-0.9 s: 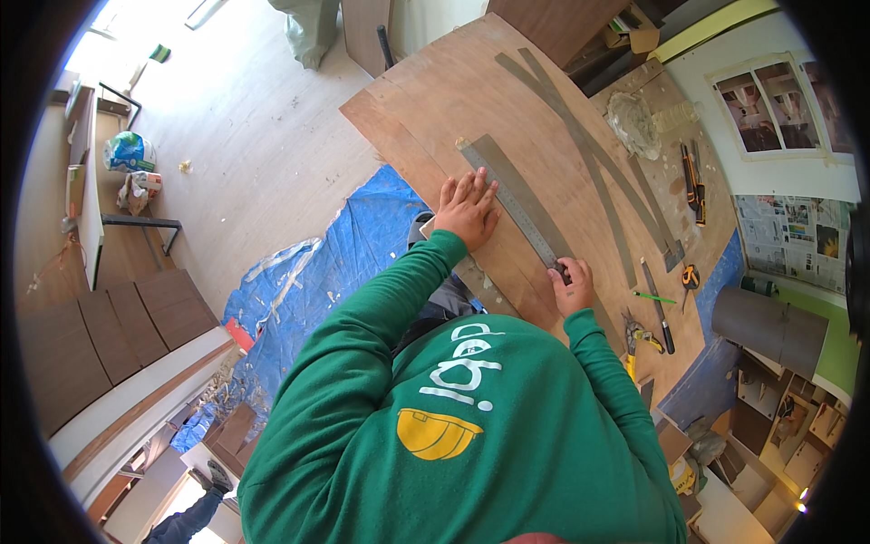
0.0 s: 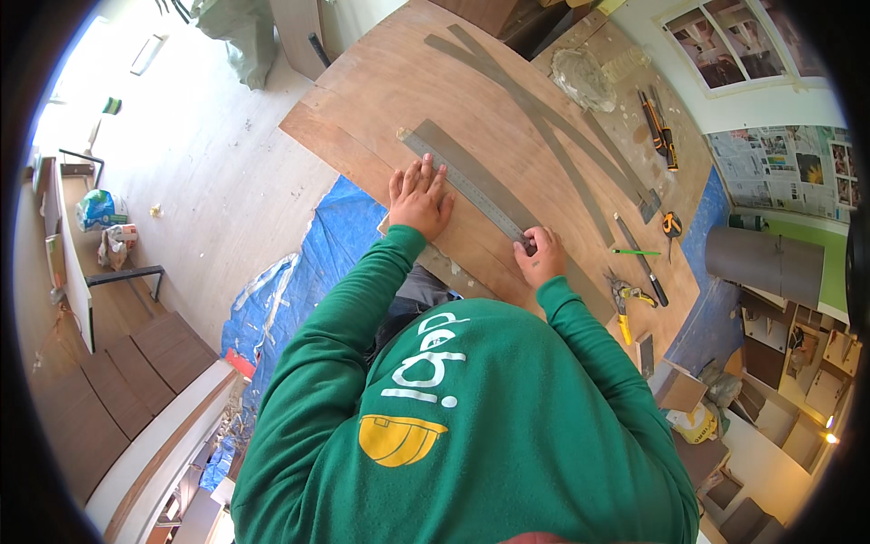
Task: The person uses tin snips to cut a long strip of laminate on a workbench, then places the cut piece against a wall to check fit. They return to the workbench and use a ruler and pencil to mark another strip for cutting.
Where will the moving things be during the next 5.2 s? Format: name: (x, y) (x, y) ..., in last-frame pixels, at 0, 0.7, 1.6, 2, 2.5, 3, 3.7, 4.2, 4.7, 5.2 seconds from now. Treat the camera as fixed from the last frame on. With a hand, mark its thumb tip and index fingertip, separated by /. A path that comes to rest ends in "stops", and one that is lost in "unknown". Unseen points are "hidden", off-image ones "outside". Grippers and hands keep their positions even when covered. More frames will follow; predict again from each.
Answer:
right hand: (517, 246)/(527, 238) (517, 245)/(525, 240) (518, 245)/(526, 241) (518, 245)/(526, 240) (517, 246)/(526, 241) (517, 246)/(526, 241) (517, 246)/(526, 241) (516, 245)/(524, 242) (620, 230)/(626, 232) (635, 250)/(648, 242)

